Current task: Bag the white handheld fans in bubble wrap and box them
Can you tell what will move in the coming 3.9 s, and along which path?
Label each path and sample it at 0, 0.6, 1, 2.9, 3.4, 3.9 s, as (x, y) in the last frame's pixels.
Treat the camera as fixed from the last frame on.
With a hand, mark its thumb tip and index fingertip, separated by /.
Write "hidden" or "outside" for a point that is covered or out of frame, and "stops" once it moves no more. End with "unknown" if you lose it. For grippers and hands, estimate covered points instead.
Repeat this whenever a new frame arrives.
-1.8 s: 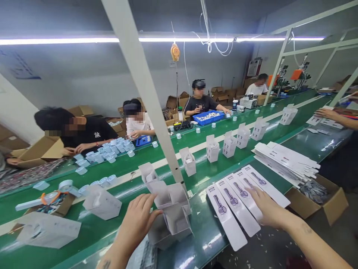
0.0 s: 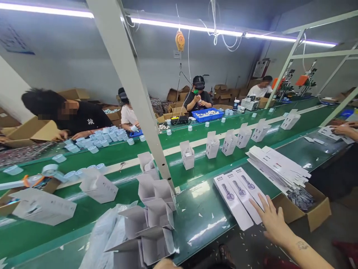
white fan box: (233, 200) (229, 193) (212, 214) hidden hidden hidden
pair of white fan boxes: (248, 192) (237, 176) (232, 168) hidden hidden hidden
stack of flat white box blanks: (278, 168) (278, 168) (278, 168) (269, 164) (257, 158) (251, 159)

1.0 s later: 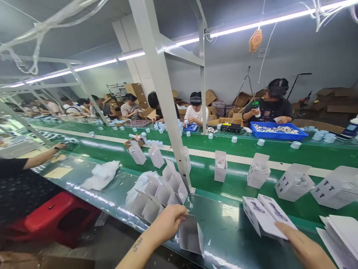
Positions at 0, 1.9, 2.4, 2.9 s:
stack of flat white box blanks: (342, 243) outside outside (336, 233)
right hand: (290, 241)/(273, 226) outside outside outside/(356, 235)

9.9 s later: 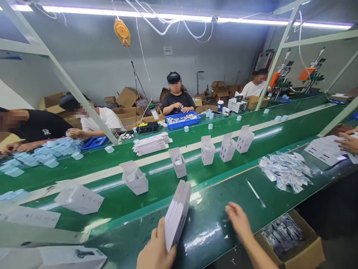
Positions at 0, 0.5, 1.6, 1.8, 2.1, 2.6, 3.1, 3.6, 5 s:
stack of flat white box blanks: (177, 213) (179, 230) (162, 242) (156, 244) (150, 245) (151, 243) (150, 242) (150, 243) (154, 239)
white pen: (256, 193) (257, 193) (184, 229) (180, 231) (182, 217) (180, 227) (182, 239) (176, 254) (187, 221)
left hand: (172, 245)/(166, 220) (177, 233)/(177, 225) (173, 238)/(171, 247) (171, 236)/(172, 236) (167, 239)/(170, 236) (164, 239)/(171, 235) (162, 238)/(168, 238) (163, 237)/(167, 239) (170, 234)/(170, 243)
right hand: (229, 206)/(228, 202) (255, 189)/(252, 185) (190, 236)/(184, 232) (190, 237)/(184, 232) (185, 217)/(185, 217) (177, 226)/(180, 230) (179, 240)/(182, 246) (172, 261)/(176, 265) (184, 221)/(188, 227)

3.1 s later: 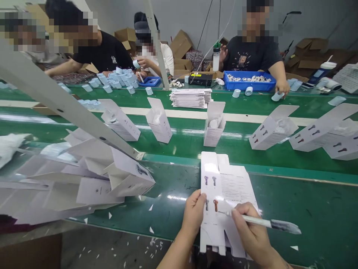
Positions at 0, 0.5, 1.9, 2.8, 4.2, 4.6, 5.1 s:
stack of flat white box blanks: (227, 203) (227, 204) (249, 209) stops
white pen: (260, 222) (242, 230) (271, 204) (275, 197) (287, 221) (263, 196) (278, 231)
flat white box blank: hidden hidden (231, 207) (181, 187) (178, 187) hidden hidden
flat white box blank: hidden hidden hidden hidden (216, 205) (179, 189) (179, 189)
left hand: (207, 194)/(210, 197) (207, 193)/(210, 197) (214, 194)/(211, 202) (173, 183)/(171, 186) (201, 193)/(199, 198) (197, 192)/(194, 193) (216, 202)/(214, 208)
right hand: (233, 210)/(235, 217) (219, 224)/(221, 229) (242, 194)/(244, 202) (248, 190)/(250, 197) (251, 207)/(254, 216) (239, 187)/(242, 195) (245, 215)/(247, 223)

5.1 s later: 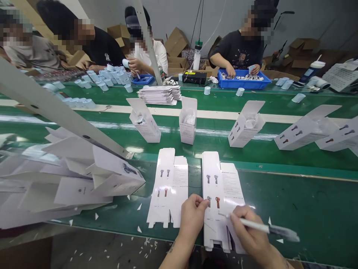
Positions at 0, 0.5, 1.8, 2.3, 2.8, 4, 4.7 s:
white pen: (260, 227) (244, 230) (250, 192) (242, 226) (260, 193) (240, 227) (243, 190)
flat white box blank: (223, 200) (224, 199) (168, 189) (168, 189) hidden hidden hidden
flat white box blank: hidden hidden (222, 201) (223, 199) (174, 188) (169, 187) hidden
flat white box blank: hidden hidden hidden hidden hidden (223, 199) (169, 186)
left hand: (206, 200)/(204, 206) (207, 199)/(205, 205) (205, 197)/(203, 202) (208, 197)/(204, 204) (161, 188)/(159, 192) (208, 199)/(207, 200) (176, 191)/(175, 190)
right hand: (233, 213)/(235, 220) (224, 222)/(226, 228) (229, 188)/(230, 192) (219, 218)/(223, 226) (237, 184)/(240, 191) (219, 220)/(224, 227) (225, 184)/(227, 190)

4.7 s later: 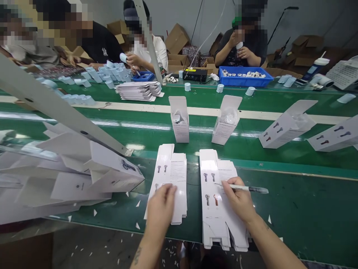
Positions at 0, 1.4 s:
left hand: (175, 188)/(174, 187) (183, 190)/(182, 191)

